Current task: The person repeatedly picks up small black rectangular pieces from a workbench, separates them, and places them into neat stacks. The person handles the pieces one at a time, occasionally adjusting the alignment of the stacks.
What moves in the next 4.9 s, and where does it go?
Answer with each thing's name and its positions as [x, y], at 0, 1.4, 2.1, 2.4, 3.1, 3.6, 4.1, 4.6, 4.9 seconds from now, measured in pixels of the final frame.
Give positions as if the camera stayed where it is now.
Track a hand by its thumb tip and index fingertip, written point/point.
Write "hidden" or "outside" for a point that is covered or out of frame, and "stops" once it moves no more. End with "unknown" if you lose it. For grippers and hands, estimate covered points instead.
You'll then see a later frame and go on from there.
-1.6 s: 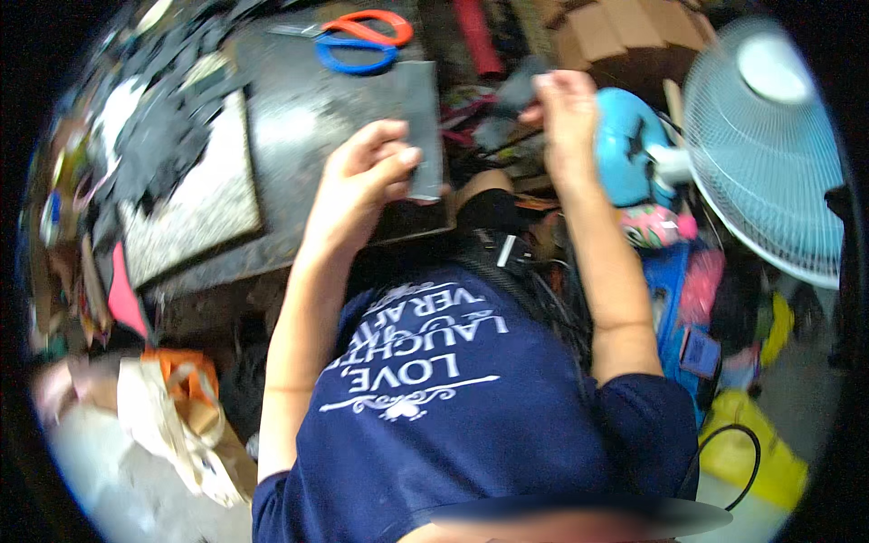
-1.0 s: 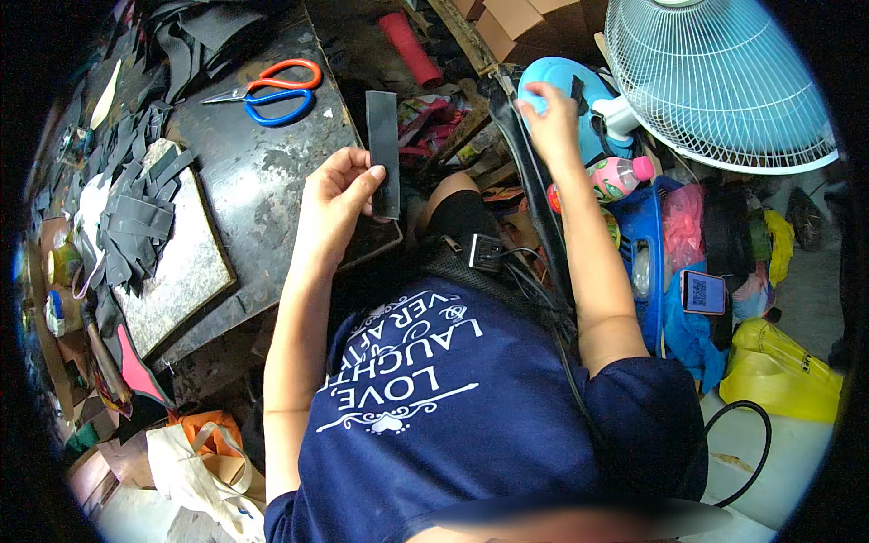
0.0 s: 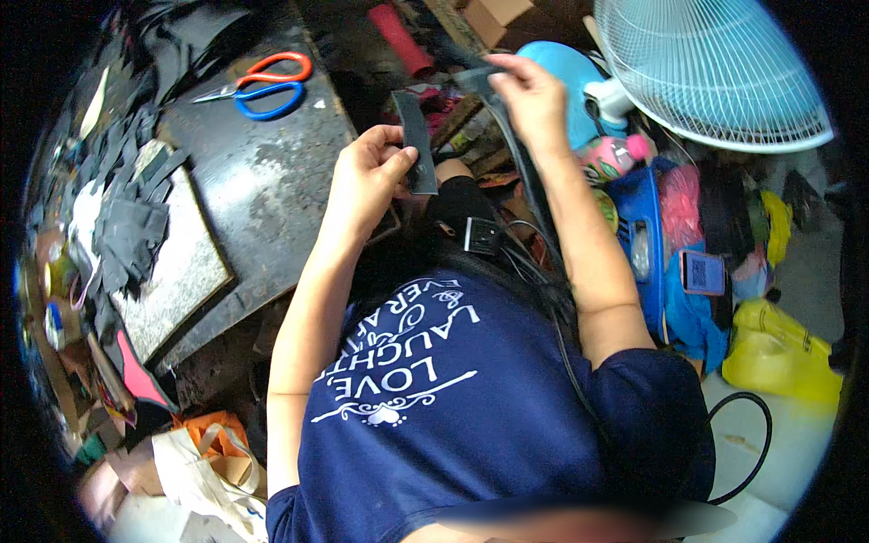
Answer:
black rectangular strip: hidden hidden hidden hidden hidden hidden [221, 208] [244, 233] [244, 233]
black rectangular strip: hidden hidden hidden hidden hidden hidden [239, 192] [279, 219] [279, 219]
left hand: [411, 148]/[413, 139] [449, 233]/[459, 207] [282, 191]/[259, 165] [231, 255]/[213, 237] [161, 242]/[133, 232] [177, 216]/[157, 194] [273, 228]/[260, 212] [254, 240]/[243, 234] [240, 245]/[224, 237]
right hand: [493, 80]/[489, 61] [642, 194]/[640, 187] [502, 229]/[468, 180] [310, 213]/[261, 158] [177, 174]/[161, 173] [176, 152]/[161, 133] [195, 127]/[186, 127] [263, 144]/[255, 141] [267, 130]/[256, 121]

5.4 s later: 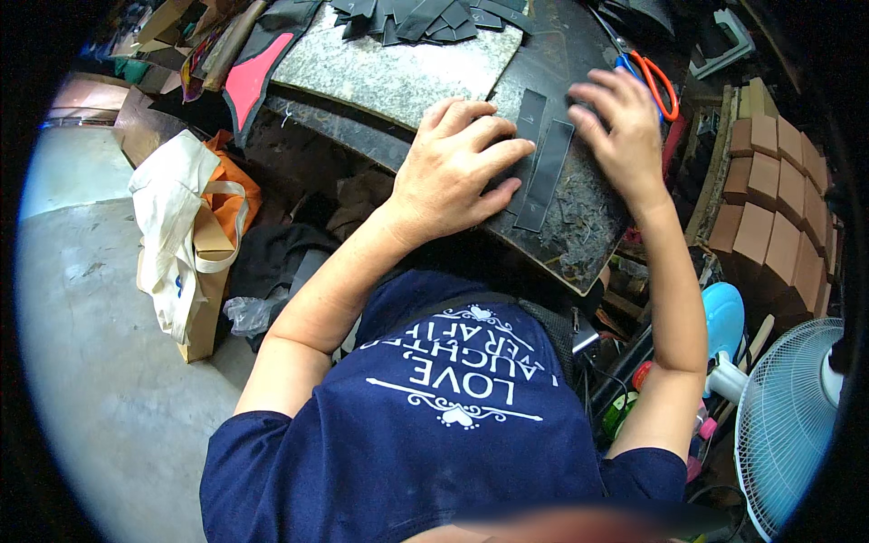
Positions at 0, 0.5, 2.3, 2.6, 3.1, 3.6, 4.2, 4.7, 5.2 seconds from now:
black rectangular strip: [525, 136] [525, 136] [530, 107] [508, 98] [570, 87] [606, 105] [617, 150] [597, 149] [597, 149]
black rectangular strip: [545, 176] [557, 160] [555, 163] [555, 163] [555, 163] [555, 163] [561, 149] [565, 161] [556, 115]
left hand: [503, 175]/[522, 147] [483, 144]/[503, 120] [482, 146]/[499, 124] [468, 136]/[483, 114] [537, 137]/[524, 84] [544, 165]/[548, 123] [551, 180]/[557, 148] [568, 118]/[570, 93] [566, 79]/[567, 69]
right hand: [575, 114]/[582, 86] [599, 111]/[604, 95] [576, 77]/[561, 58] [559, 99]/[549, 77] [575, 99]/[579, 95] [594, 96]/[591, 103] [618, 119]/[617, 122] [614, 120]/[628, 110] [575, 187]/[582, 179]

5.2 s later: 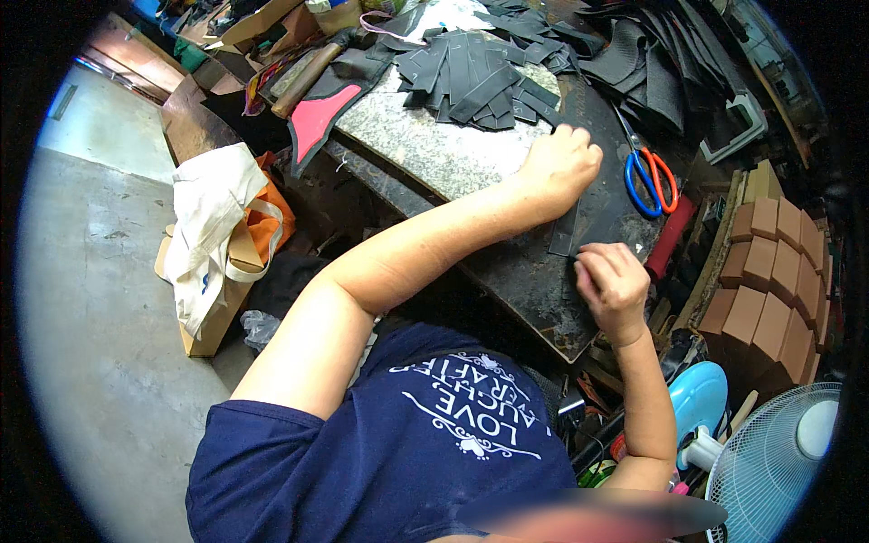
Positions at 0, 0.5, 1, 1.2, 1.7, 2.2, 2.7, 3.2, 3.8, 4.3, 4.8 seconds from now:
black rectangular strip: [483, 92] [498, 98] [569, 232] [575, 246] [563, 239] [580, 239] [590, 247] stops
black rectangular strip: hidden hidden hidden hidden hidden hidden hidden hidden [530, 106] [583, 197] [591, 227]
black rectangular strip: hidden hidden hidden hidden hidden hidden hidden hidden hidden [569, 201] [555, 238]
black rectangular strip: hidden hidden hidden hidden hidden hidden hidden hidden hidden [565, 203] [537, 227]
left hand: [582, 171]/[584, 162] [502, 139]/[511, 135] [550, 250]/[572, 248] [556, 254]/[571, 248] [557, 243]/[564, 184] [543, 231]/[563, 220] [552, 252]/[573, 227] [547, 249]/[563, 236] [520, 218]/[542, 200] [557, 211]/[555, 194] [555, 235]/[558, 213]
right hand: [576, 268]/[583, 262] [578, 215]/[576, 210] [590, 210]/[572, 213] [574, 231]/[569, 221] [583, 221]/[602, 185] [584, 183]/[595, 156] [580, 189]/[593, 156] [518, 116]/[535, 106] [540, 138]/[541, 131] [588, 190]/[582, 166] [589, 232]/[587, 211]

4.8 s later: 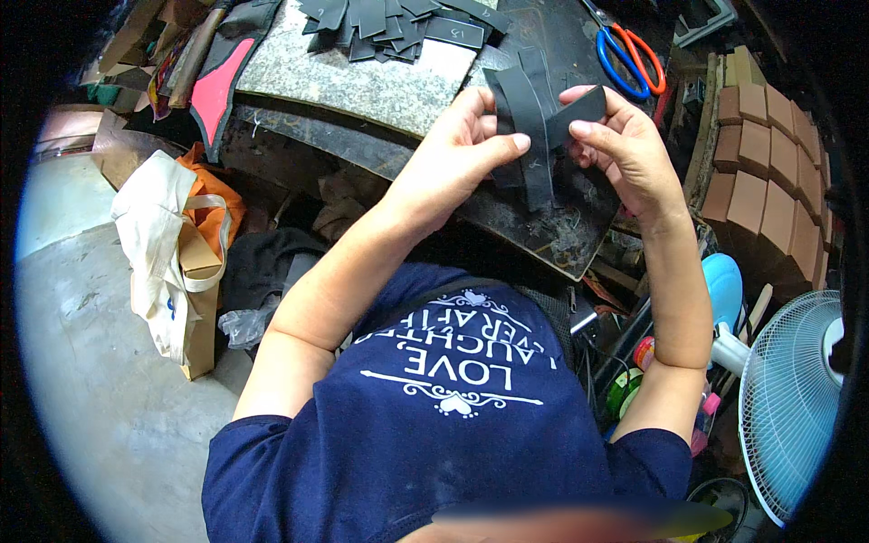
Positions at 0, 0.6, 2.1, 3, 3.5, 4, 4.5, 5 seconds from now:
black rectangular strip: [570, 118] [615, 161] [571, 136] hidden hidden hidden hidden hidden
black rectangular strip: [538, 109] [540, 108] [583, 134] [578, 145] [578, 145] hidden hidden hidden
black rectangular strip: [530, 138] [519, 136] [531, 138] [546, 101] [529, 95] hidden hidden hidden
black rectangular strip: [504, 129] [495, 117] [511, 121] [501, 112] [546, 101] [543, 105] hidden hidden
left hand: [528, 135]/[526, 108] [517, 130]/[506, 96] [520, 129]/[521, 94] [500, 107]/[507, 90] [528, 137]/[529, 105] [532, 149]/[541, 101] [531, 167]/[534, 111] [556, 182]/[542, 119]
right hand: [570, 124]/[561, 100] [625, 123]/[623, 117] [592, 109]/[596, 115] [540, 87]/[559, 87] [546, 73]/[555, 74] [551, 112]/[571, 111] [511, 40]/[517, 33] [401, 23]/outside

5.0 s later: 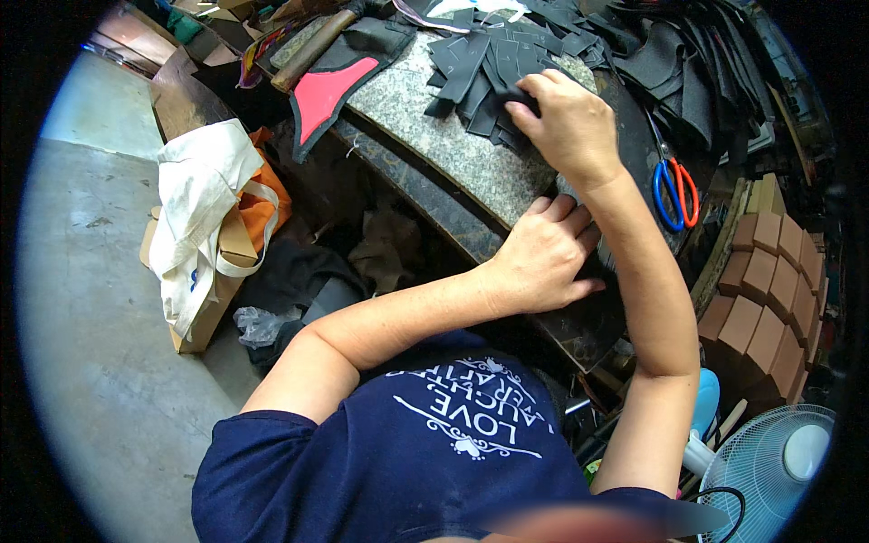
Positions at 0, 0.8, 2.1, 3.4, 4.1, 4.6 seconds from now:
black rectangular strip: [516, 95] [601, 184] [604, 204] [587, 219] [619, 251] hidden
black rectangular strip: hidden [602, 185] [603, 208] [587, 216] [595, 209] [598, 213]
black rectangular strip: hidden [603, 187] [604, 208] [586, 216] [593, 206] [590, 207]
black rectangular strip: hidden [598, 184] [598, 207] [581, 215] [575, 197] [581, 205]
left hand: [589, 286]/[593, 230] [570, 191]/[627, 105] [616, 224]/[620, 225] [589, 210]/[600, 192] [590, 222]/[599, 185] [590, 239]/[601, 208]
right hand: [509, 108]/[526, 84] [629, 195]/[624, 182] [619, 203]/[620, 206] [596, 208]/[604, 198] [627, 228]/[640, 233] [603, 215]/[609, 206]

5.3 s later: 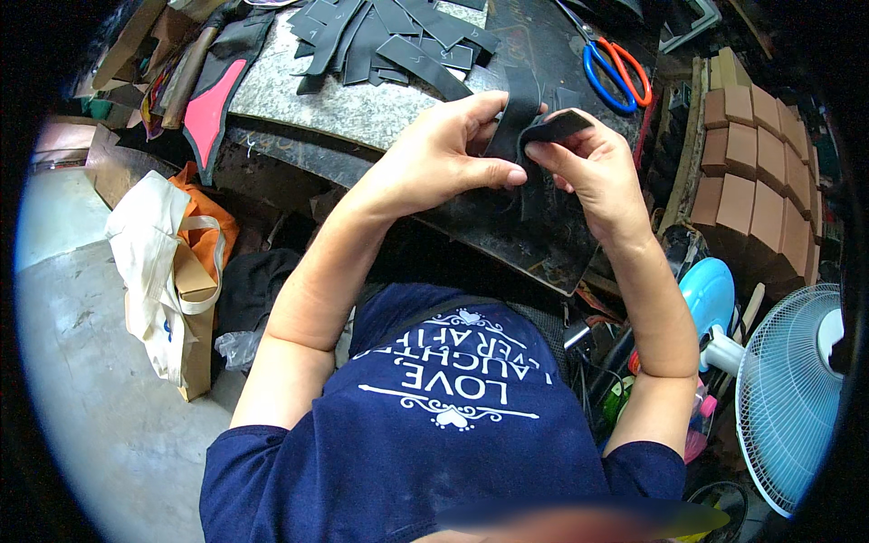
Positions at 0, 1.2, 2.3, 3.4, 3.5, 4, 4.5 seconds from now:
black rectangular strip: [550, 132] [523, 126] hidden hidden hidden hidden hidden
black rectangular strip: [515, 125] [588, 124] [569, 163] stops
black rectangular strip: [508, 129] [479, 91] [534, 143] [530, 129] [528, 126] [525, 120] [521, 112]
black rectangular strip: [422, 67] [422, 67] [422, 67] [422, 67] [422, 67] [449, 70] [596, 123]
left hand: [527, 170]/[532, 124] [488, 101]/[496, 61] [535, 166]/[547, 135] [518, 193]/[525, 150] [526, 199]/[530, 168] [412, 115]/[422, 68] [540, 189]/[581, 149]
right hand: [526, 147]/[530, 127] [595, 109]/[591, 116] [586, 72]/[575, 53] [537, 97]/[529, 58] [527, 90]/[524, 59] [492, 83]/[494, 72] [614, 130]/[607, 117]

